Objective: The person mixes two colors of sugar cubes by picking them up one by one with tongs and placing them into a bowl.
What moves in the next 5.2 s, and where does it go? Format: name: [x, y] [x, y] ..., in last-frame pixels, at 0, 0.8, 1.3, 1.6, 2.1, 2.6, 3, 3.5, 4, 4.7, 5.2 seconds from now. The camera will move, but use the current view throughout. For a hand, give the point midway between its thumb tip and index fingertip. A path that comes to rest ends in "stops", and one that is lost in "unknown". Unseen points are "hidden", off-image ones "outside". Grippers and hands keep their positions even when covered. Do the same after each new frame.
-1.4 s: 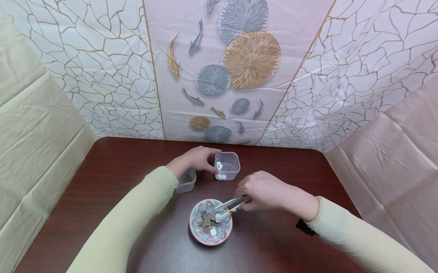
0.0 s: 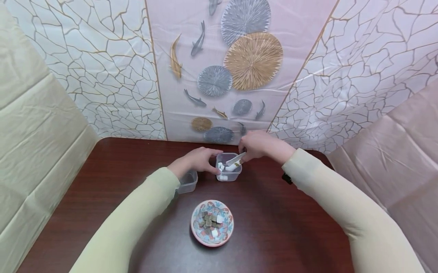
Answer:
metal tongs with white tips: [237, 160] [233, 163] [234, 162] [234, 165] [234, 165] [238, 159] [246, 159] [245, 183] [236, 200] [230, 205] [231, 206]
white sugar cube: hidden hidden hidden hidden [226, 170] [227, 165] [232, 163] [227, 188] [219, 207] [214, 212] [214, 216]
right hand: [247, 160] [243, 162] [245, 161] [245, 163] [245, 163] [250, 158] [261, 158] [258, 181] [249, 197] [244, 202] [244, 202]

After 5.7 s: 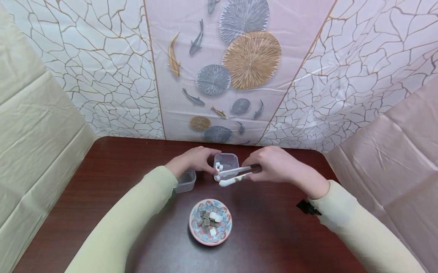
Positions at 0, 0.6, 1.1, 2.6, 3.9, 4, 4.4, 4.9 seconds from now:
metal tongs with white tips: [238, 174] [236, 159] [229, 162] [225, 197] [242, 159] [240, 159] [232, 162] [228, 164]
white sugar cube: [221, 167] [221, 167] [221, 168] [207, 205] [200, 216] stops
right hand: [250, 173] [249, 159] [241, 161] [238, 195] [254, 159] [253, 158] [245, 161] [238, 163]

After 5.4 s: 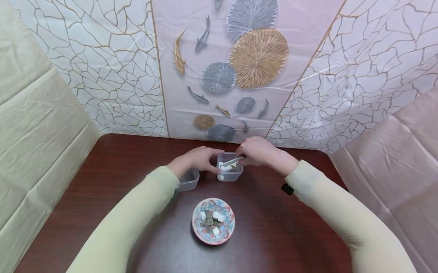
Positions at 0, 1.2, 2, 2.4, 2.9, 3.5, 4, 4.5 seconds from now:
metal tongs with white tips: [234, 162] [233, 195] [231, 201] [242, 175] [245, 157] [235, 161] stops
white sugar cube: [223, 167] [216, 201] [216, 226] stops
right hand: [245, 161] [245, 192] [242, 197] [252, 174] [255, 157] [246, 161] stops

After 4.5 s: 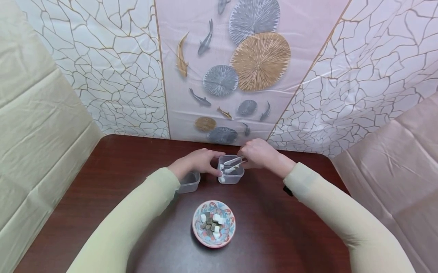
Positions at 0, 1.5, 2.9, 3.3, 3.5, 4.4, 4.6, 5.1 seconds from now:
metal tongs with white tips: [235, 163] [234, 163] [238, 163] [242, 164] [242, 165] [244, 166] [244, 167] [240, 168]
white sugar cube: [222, 167] [225, 168] [227, 167] [230, 167] [230, 168] [232, 168] [231, 170] [225, 171]
right hand: [249, 162] [244, 162] [251, 161] [255, 164] [256, 165] [258, 166] [257, 167] [252, 168]

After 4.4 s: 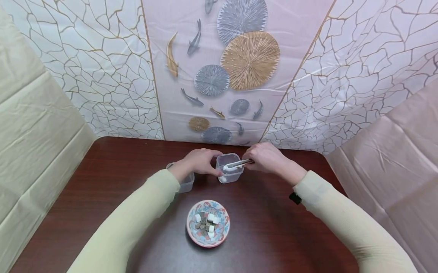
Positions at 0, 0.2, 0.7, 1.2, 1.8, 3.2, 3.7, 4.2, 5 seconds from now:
metal tongs with white tips: [237, 165] [237, 166] [233, 168] [235, 165] [240, 181] [243, 165] [232, 163] [226, 165] [225, 166]
white sugar cube: [226, 168] [225, 169] [220, 171] [221, 168] [222, 185] [199, 232] stops
right hand: [251, 165] [251, 166] [245, 167] [248, 164] [252, 179] [253, 164] [245, 163] [240, 161] [237, 161]

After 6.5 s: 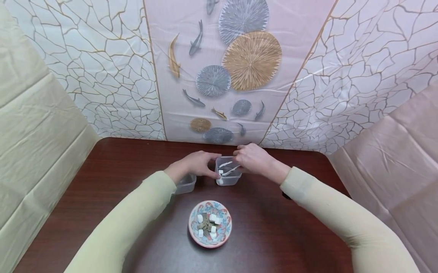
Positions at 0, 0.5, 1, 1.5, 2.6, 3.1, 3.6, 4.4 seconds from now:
metal tongs with white tips: [231, 166] [231, 166] [233, 164] [243, 167] [227, 214] [233, 203] [249, 168] [230, 168]
white sugar cube: [221, 172] [221, 172] [222, 168] [226, 170] [209, 224] [205, 236] stops
right hand: [243, 165] [243, 163] [246, 162] [255, 166] [242, 210] [245, 199] [259, 167] [243, 166]

